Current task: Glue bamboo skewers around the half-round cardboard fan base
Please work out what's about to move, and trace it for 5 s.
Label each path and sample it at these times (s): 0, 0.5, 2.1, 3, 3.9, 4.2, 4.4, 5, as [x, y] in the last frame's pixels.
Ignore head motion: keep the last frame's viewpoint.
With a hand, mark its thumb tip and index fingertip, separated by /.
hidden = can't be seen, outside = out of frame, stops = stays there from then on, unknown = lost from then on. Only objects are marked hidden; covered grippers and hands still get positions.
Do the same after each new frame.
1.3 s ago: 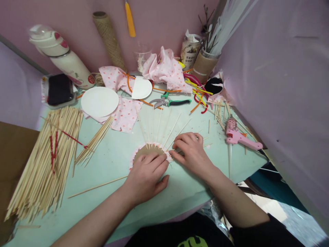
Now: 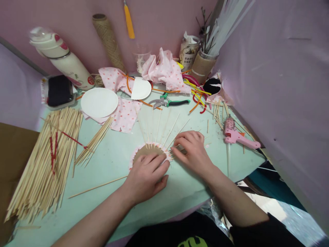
pink hot glue gun: [236, 137] [236, 137] [253, 138] [203, 168] [195, 162] stops
bamboo skewer: hidden [187, 149] [201, 148] [148, 153] [145, 148] stops
left hand: [165, 172]/[169, 163] [158, 171]/[165, 168] [183, 146]/[188, 150] [151, 152]/[151, 157] stops
right hand: [173, 146]/[175, 148] [209, 136]/[207, 135] [250, 143]/[245, 142] [195, 174]/[183, 160] [188, 170]/[184, 165] [188, 170]/[185, 165] [188, 170]/[183, 163] [188, 171]/[182, 161]

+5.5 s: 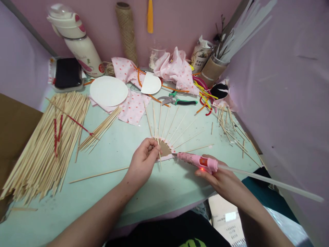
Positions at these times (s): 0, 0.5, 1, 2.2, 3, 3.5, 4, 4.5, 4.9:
pink hot glue gun: [201, 162] [202, 162] [203, 161] [245, 144] [236, 147] stops
bamboo skewer: [157, 138] [157, 137] [158, 137] [159, 144] [174, 156] [184, 150] stops
left hand: [160, 145]/[158, 150] [160, 145]/[158, 150] [160, 145]/[158, 150] [162, 145]/[159, 149] [176, 166]/[176, 168] [163, 155]/[170, 155] [160, 159]/[172, 154] [160, 159]/[171, 155] [157, 160]/[171, 155]
right hand: [195, 167]/[187, 161] [196, 167]/[185, 155] [196, 167]/[186, 156] [236, 148]/[235, 142] [185, 169]/[172, 162] [197, 146]/[188, 147] [195, 144]/[187, 146] stops

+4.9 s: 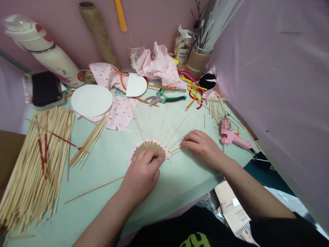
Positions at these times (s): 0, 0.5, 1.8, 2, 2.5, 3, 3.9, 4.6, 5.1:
bamboo skewer: [178, 148] [179, 147] [187, 141] stops
left hand: [151, 164]/[165, 157] [151, 164]/[165, 157] [155, 164]/[166, 157] [162, 167]/[172, 158] [165, 155]/[174, 151] [164, 154]/[173, 150] [166, 154]/[173, 149] [160, 157]/[168, 156] [159, 158]/[169, 156]
right hand: [187, 143]/[181, 146] [185, 144]/[181, 148] [213, 137]/[197, 135] [226, 130]/[211, 127] [208, 127]/[196, 120] [206, 127]/[194, 119] [206, 128]/[195, 120] [200, 128]/[200, 133] [199, 130]/[197, 134]

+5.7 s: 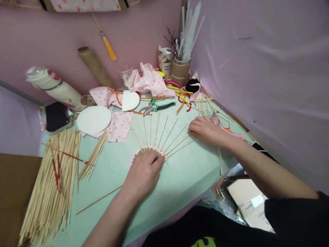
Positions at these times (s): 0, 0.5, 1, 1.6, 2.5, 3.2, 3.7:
left hand: [159, 162]/[165, 159] [157, 163]/[165, 159] [156, 163]/[165, 159] [147, 167]/[157, 162] [153, 166]/[164, 160] stops
right hand: [190, 131]/[190, 135] [190, 131]/[190, 135] [206, 121]/[202, 123] [191, 151]/[188, 151] [175, 165]/[173, 163] stops

